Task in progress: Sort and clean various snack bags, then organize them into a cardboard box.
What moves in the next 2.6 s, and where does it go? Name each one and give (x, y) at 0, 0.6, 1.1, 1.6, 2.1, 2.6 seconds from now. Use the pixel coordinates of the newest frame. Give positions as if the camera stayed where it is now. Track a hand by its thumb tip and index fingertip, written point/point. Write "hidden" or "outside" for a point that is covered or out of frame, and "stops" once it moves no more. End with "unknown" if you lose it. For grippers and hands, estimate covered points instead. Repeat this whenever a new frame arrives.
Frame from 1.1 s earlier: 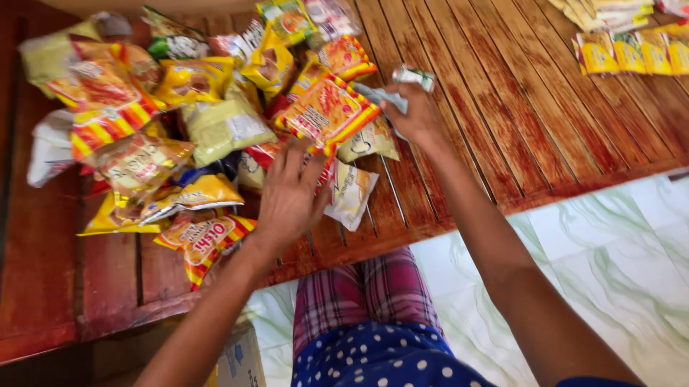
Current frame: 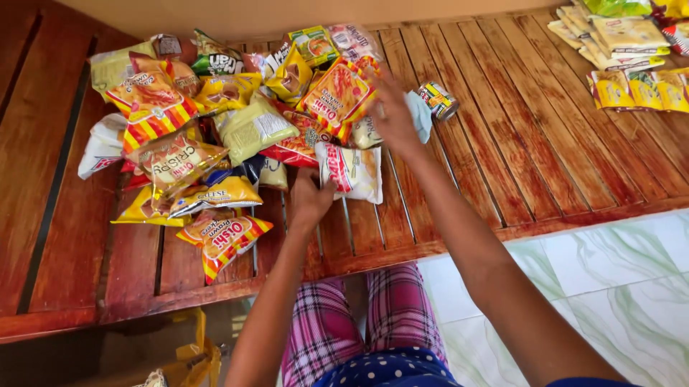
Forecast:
light blue cloth: (418, 114) (441, 57) (359, 134) (369, 144) (387, 139) (340, 164)
white Loaded snack bag: (350, 172) (356, 175) (358, 175) (358, 169) (362, 169) (372, 172)
orange striped Oishi prawn snack bag: (338, 97) (357, 106) stops
left hand: (332, 182)/(317, 175) (331, 179)/(323, 185) (333, 179)/(329, 186) (335, 175)/(333, 184) (332, 175)/(331, 179) (329, 176)/(327, 184)
right hand: (364, 105)/(365, 73) (454, 44)/(457, 39) (367, 161)/(361, 125) (362, 152)/(365, 136) (394, 142)/(392, 141) (326, 178)/(324, 167)

